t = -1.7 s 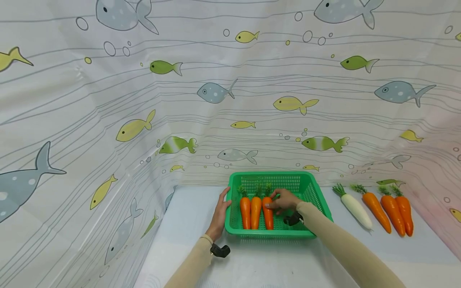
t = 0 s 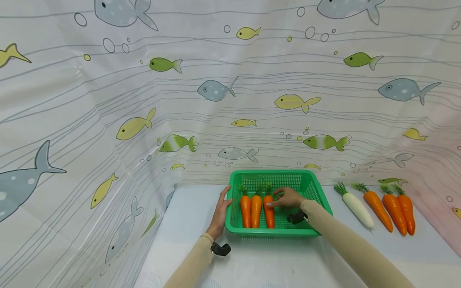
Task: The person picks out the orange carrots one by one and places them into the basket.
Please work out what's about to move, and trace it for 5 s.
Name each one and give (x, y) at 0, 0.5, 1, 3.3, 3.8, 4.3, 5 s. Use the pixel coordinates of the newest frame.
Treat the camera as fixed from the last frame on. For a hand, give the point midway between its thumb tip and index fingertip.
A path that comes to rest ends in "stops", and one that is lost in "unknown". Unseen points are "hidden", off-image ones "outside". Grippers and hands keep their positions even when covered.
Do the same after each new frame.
orange carrot: (377, 209) (377, 209) (377, 209) (376, 208) (378, 212) (372, 209) (363, 205)
right hand: (267, 201) (281, 198) (311, 183) (370, 202) (369, 202) unknown

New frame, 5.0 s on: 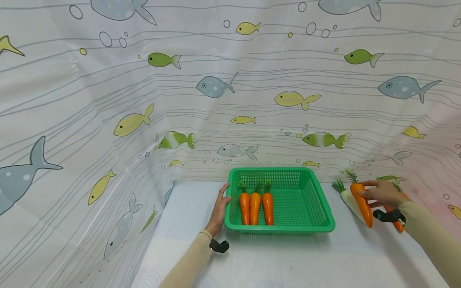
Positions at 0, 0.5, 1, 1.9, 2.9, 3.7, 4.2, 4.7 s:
orange carrot: (362, 202) (345, 200) (331, 194) (304, 193) (286, 202) (280, 205) stops
right hand: (358, 189) (341, 185) (328, 179) (301, 180) (282, 190) (276, 194) (274, 195) (273, 196)

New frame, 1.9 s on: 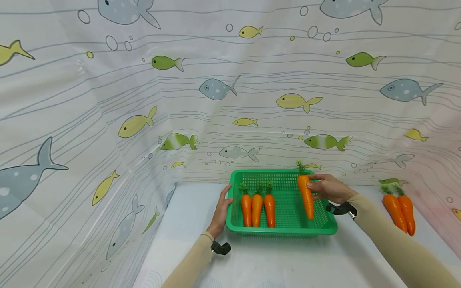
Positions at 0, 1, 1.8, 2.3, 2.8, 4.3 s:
orange carrot: (306, 195) (288, 204) (281, 207) stops
right hand: (303, 181) (284, 192) (278, 196) (275, 197) stops

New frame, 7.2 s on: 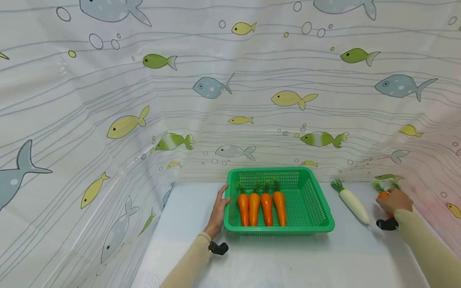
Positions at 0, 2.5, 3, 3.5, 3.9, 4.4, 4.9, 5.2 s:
orange carrot: (388, 206) (368, 204) (353, 199) (334, 194) (320, 193) (305, 193) (294, 197) (292, 200)
right hand: (384, 198) (365, 191) (353, 184) (331, 179) (315, 179) (300, 179) (289, 183) (288, 186)

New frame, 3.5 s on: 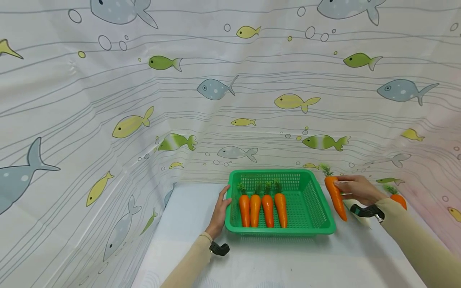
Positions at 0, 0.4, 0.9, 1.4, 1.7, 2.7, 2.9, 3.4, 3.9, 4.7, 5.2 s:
orange carrot: (336, 196) (322, 195) (306, 195) (296, 199) (294, 202) (289, 209) stops
right hand: (332, 181) (316, 181) (301, 181) (290, 184) (290, 188) (284, 198) (284, 199) (283, 199) (282, 201) (283, 201) (288, 199)

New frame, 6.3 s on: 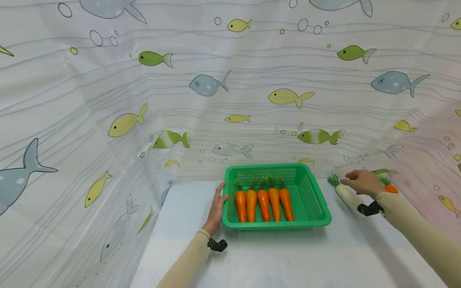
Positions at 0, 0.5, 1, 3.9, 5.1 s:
orange carrot: (392, 190) (392, 190) (392, 201) (369, 205) (325, 195)
right hand: (342, 180) (384, 189) (386, 201) (369, 195) (324, 181)

